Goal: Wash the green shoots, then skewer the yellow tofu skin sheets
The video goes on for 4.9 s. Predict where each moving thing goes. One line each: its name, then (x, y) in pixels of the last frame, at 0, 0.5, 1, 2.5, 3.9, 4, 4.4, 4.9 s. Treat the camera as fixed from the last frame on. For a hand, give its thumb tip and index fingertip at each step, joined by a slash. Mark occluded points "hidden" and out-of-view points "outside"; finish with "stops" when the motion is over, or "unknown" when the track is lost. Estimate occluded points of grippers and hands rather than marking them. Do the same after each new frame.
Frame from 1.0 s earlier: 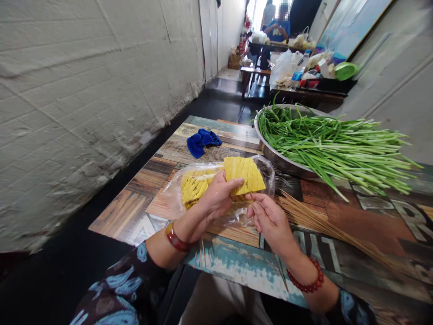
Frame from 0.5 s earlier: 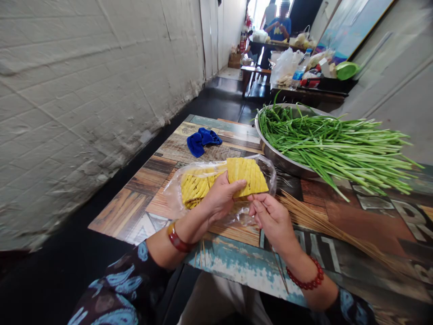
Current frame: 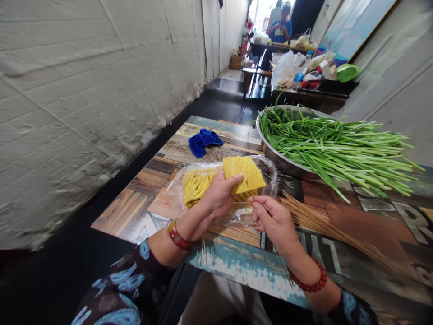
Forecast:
pair of thin bamboo skewers: (277, 254) (278, 254) (274, 251) (271, 244) (265, 241) (261, 240) (257, 238) (255, 238)
left hand: (250, 177)/(247, 170) (251, 176)/(248, 168) (253, 180)/(251, 172) (249, 172)/(247, 168) (251, 176)/(249, 173) (249, 174)/(247, 171) (241, 167)/(241, 165) (242, 166)/(242, 165)
right hand: (252, 202)/(247, 202) (253, 202)/(246, 195) (252, 200)/(248, 202) (252, 203)/(246, 200) (249, 202)/(249, 206) (247, 205)/(246, 208) (245, 213)/(245, 222) (244, 209)/(246, 224)

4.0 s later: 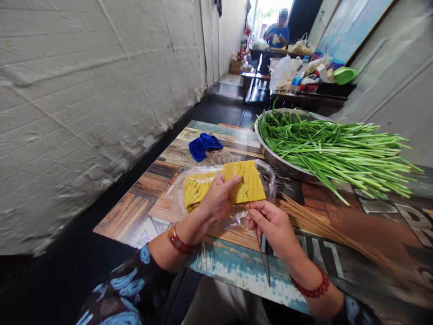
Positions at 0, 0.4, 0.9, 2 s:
left hand: (247, 177)/(246, 174) (240, 170)/(240, 168) stops
right hand: (247, 208)/(246, 211) (245, 216)/(245, 226) (244, 213)/(246, 227) (245, 211)/(245, 222)

